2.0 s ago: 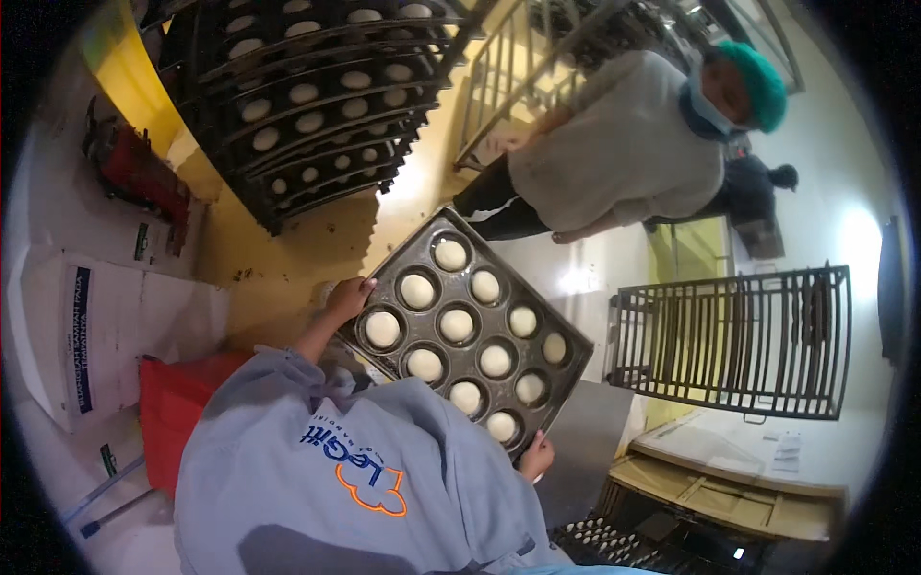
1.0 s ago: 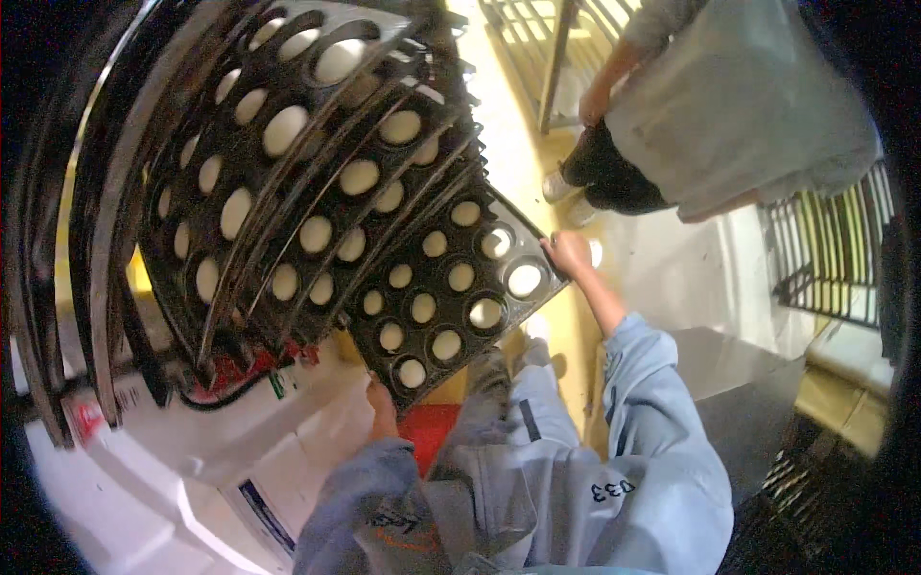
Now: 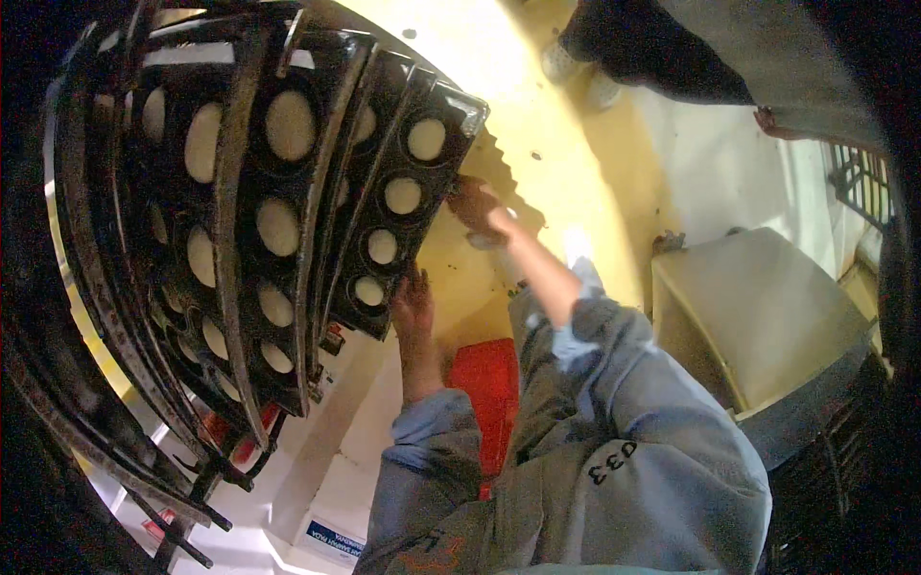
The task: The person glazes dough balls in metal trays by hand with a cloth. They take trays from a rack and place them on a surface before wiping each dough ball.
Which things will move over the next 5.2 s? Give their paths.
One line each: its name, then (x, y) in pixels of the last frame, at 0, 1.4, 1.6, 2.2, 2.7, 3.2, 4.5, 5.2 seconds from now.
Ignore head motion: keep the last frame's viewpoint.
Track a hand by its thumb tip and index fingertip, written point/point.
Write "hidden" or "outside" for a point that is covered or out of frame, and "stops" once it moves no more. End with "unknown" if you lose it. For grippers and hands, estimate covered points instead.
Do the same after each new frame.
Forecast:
dark metal tray of twelve dough balls: hidden (464, 244) (475, 247) (504, 203) (566, 235) (549, 226) (548, 199) (547, 204)
white cloth-wrapped dabber with metal handle: (484, 239) (559, 308) (573, 327) (527, 344) (488, 355) (517, 349) (657, 267) (595, 148)
left hand: (398, 290)/(401, 270) (409, 342)/(419, 331) (413, 342)/(426, 330) (363, 230)/(367, 239) (459, 145)/(457, 141) (456, 100)/(459, 91) (438, 89)/(435, 84) (445, 91)/(444, 84)
right hand: (450, 196)/(447, 194) (551, 259)/(551, 262) (566, 279)/(568, 275) (561, 313)/(559, 317) (535, 330)/(530, 324) (535, 360)/(545, 367) (651, 270)/(663, 277) (596, 150)/(614, 149)

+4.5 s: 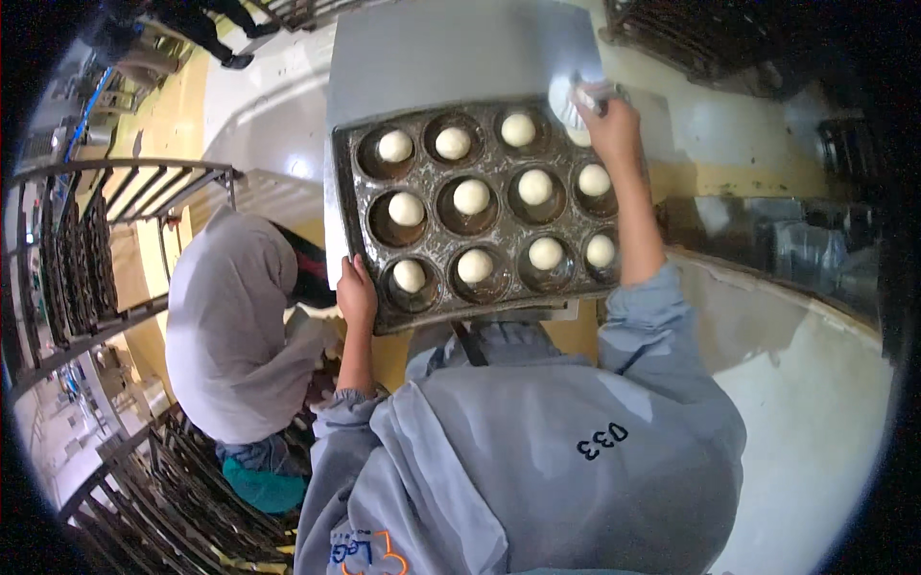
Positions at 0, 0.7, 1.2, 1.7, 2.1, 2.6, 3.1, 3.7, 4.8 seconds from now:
white cloth-wrapped dabber with metal handle: (571, 101) (456, 135) (378, 153) (405, 203) (395, 211) (468, 200) (465, 200) (545, 187) (613, 194)
right hand: (573, 107)/(581, 97) (457, 134)/(460, 119) (389, 151)/(376, 129) (415, 208)/(403, 188) (400, 209)/(391, 192) (484, 206)/(477, 187) (485, 195)/(480, 174) (554, 185)/(557, 167) (621, 206)/(625, 195)

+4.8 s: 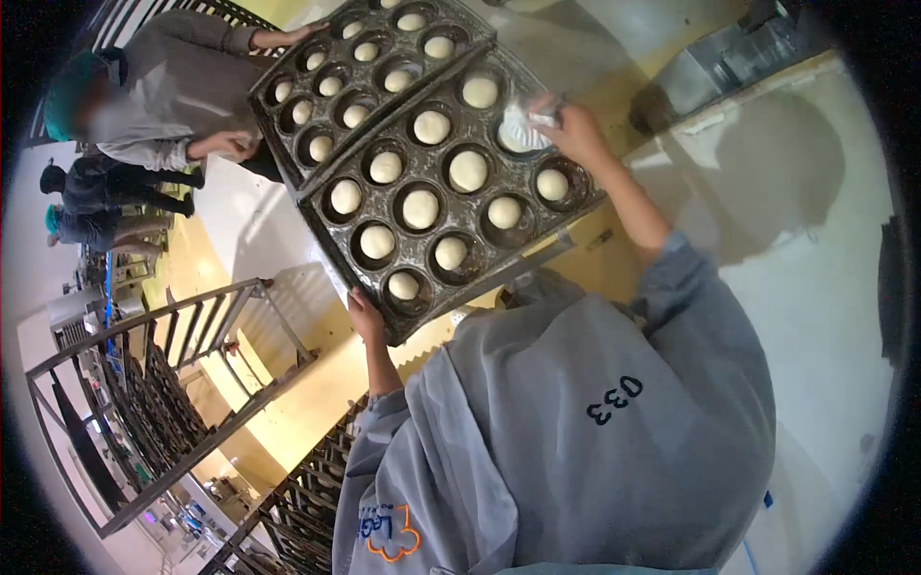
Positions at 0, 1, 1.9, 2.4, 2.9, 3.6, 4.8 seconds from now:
dark metal tray of twelve dough balls: (446, 190) (437, 197) (393, 236) (396, 242) (405, 228) (398, 229) (403, 242)
white cloth-wrapped dabber with metal handle: (524, 126) (502, 206) (443, 244) (463, 251) (405, 268) (406, 274) (623, 137)
left hand: (355, 289)/(360, 291) (356, 284)/(361, 285) (361, 277)/(363, 279) (371, 272)/(376, 273) (372, 265)/(375, 263) (376, 264)/(380, 264) (350, 309)/(337, 320)
right hand: (537, 132)/(536, 120) (516, 207)/(501, 198) (452, 239)/(444, 229) (469, 246)/(465, 239) (412, 266)/(403, 259) (411, 273)/(409, 262) (621, 134)/(629, 129)

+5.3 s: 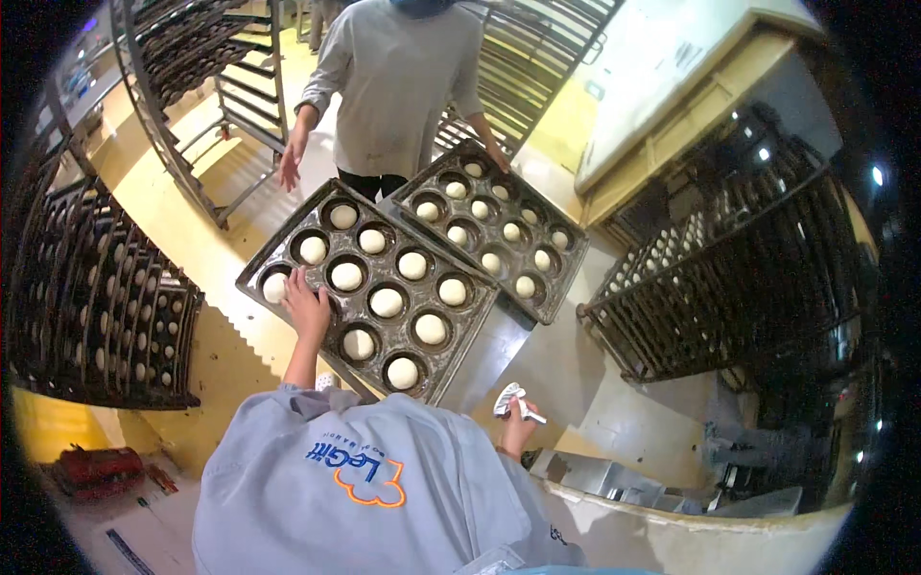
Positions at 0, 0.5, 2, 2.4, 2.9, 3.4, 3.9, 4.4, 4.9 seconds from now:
dark metal tray of twelve dough balls: (367, 292) (335, 297) (349, 299) (364, 300) (383, 287) (383, 287) hidden hidden hidden
dark metal tray of twelve dough balls: (492, 227) (492, 227) (492, 227) (528, 277) (537, 285) (544, 279) (521, 323) (489, 360) (485, 354)
white cloth-wrapped dabber with metal handle: (512, 402) (481, 353) (535, 363) (512, 375) (514, 387) (502, 387) (477, 450) (534, 468) (494, 292)
left hand: (321, 289)/(300, 268) (267, 296)/(273, 305) (275, 287)/(274, 285) (271, 288)/(279, 289) (287, 316)/(264, 313) (465, 339)/(470, 320) (468, 249)/(466, 222) (400, 304)/(404, 288) (423, 298)/(414, 298)
right hand: (514, 400)/(520, 403) (483, 344)/(483, 345) (521, 354)/(537, 341) (516, 370)/(532, 354) (516, 380)/(534, 366) (505, 381)/(522, 372) (469, 448)/(483, 436) (533, 468)/(540, 460) (497, 290)/(504, 288)

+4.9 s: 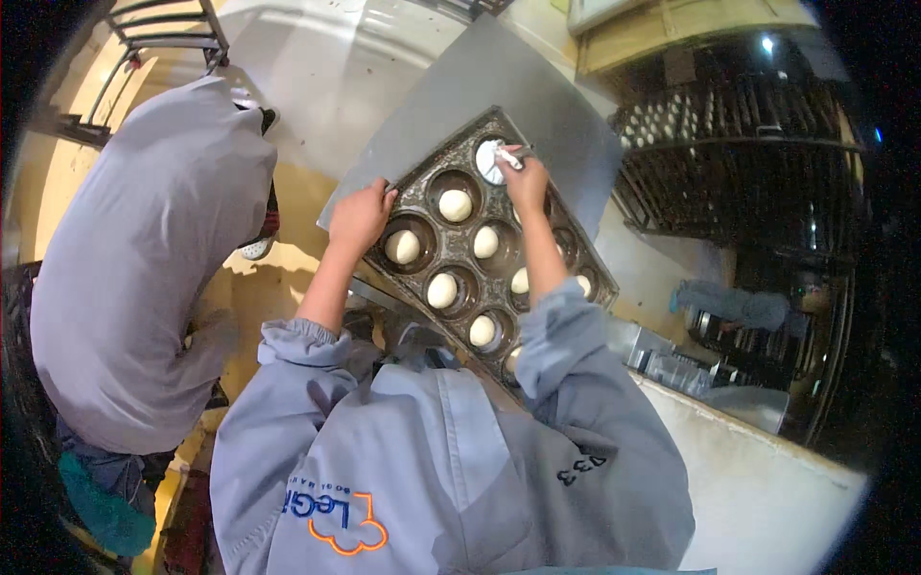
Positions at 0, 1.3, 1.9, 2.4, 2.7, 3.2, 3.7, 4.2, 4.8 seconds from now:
dark metal tray of twelve dough balls: (497, 256) (501, 256) (486, 254) (467, 240) (470, 239) (470, 242) (487, 253) (507, 259) (507, 261)
white cloth-wrapped dabber with metal handle: (495, 161) (522, 198) (574, 230) (561, 231) (592, 270) (566, 309) (534, 275) (539, 232) (504, 244)
left hand: (393, 192)/(379, 192) (385, 196)/(372, 191) (372, 196)/(359, 191) (370, 195)/(353, 181) (374, 197)/(356, 183) (371, 196)/(354, 180) (378, 200)/(361, 188) (388, 206)/(375, 199) (400, 207)/(389, 203)
right hand: (501, 158)/(509, 154) (529, 200)/(538, 196) (567, 239)/(577, 233) (565, 234)/(571, 234) (598, 263)/(602, 269) (568, 311)/(575, 308) (533, 283)/(543, 274) (537, 243)/(547, 239) (511, 237)/(522, 230)

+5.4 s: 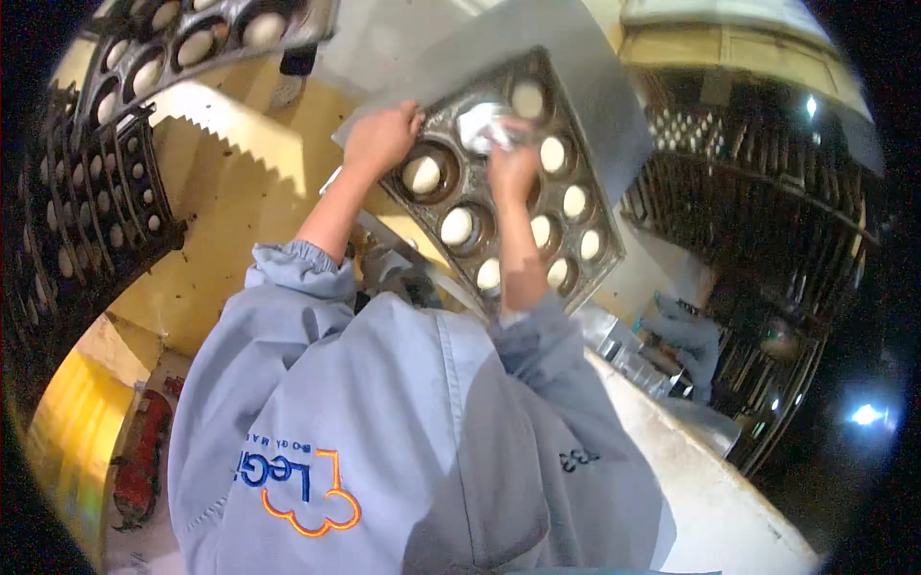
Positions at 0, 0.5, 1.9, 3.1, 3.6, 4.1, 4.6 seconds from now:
dark metal tray of twelve dough balls: (518, 198) (522, 206) (516, 207) (513, 207) (496, 193) (591, 281) (591, 281)
white cloth-wrapped dabber with metal handle: (484, 128) (425, 171) (499, 275) (521, 313) (533, 306) (583, 305) (532, 321)
left hand: (415, 116)/(404, 113) (420, 104)/(408, 108) (410, 101)/(400, 101) (403, 96)/(389, 92) (373, 113)/(357, 95) (576, 335)/(602, 290) (526, 343)/(537, 294)
right hand: (495, 125)/(508, 119) (434, 175)/(437, 163) (506, 284)/(513, 276) (520, 316)/(531, 312) (539, 312)/(548, 308) (553, 328)/(551, 308) (541, 322)/(542, 294)

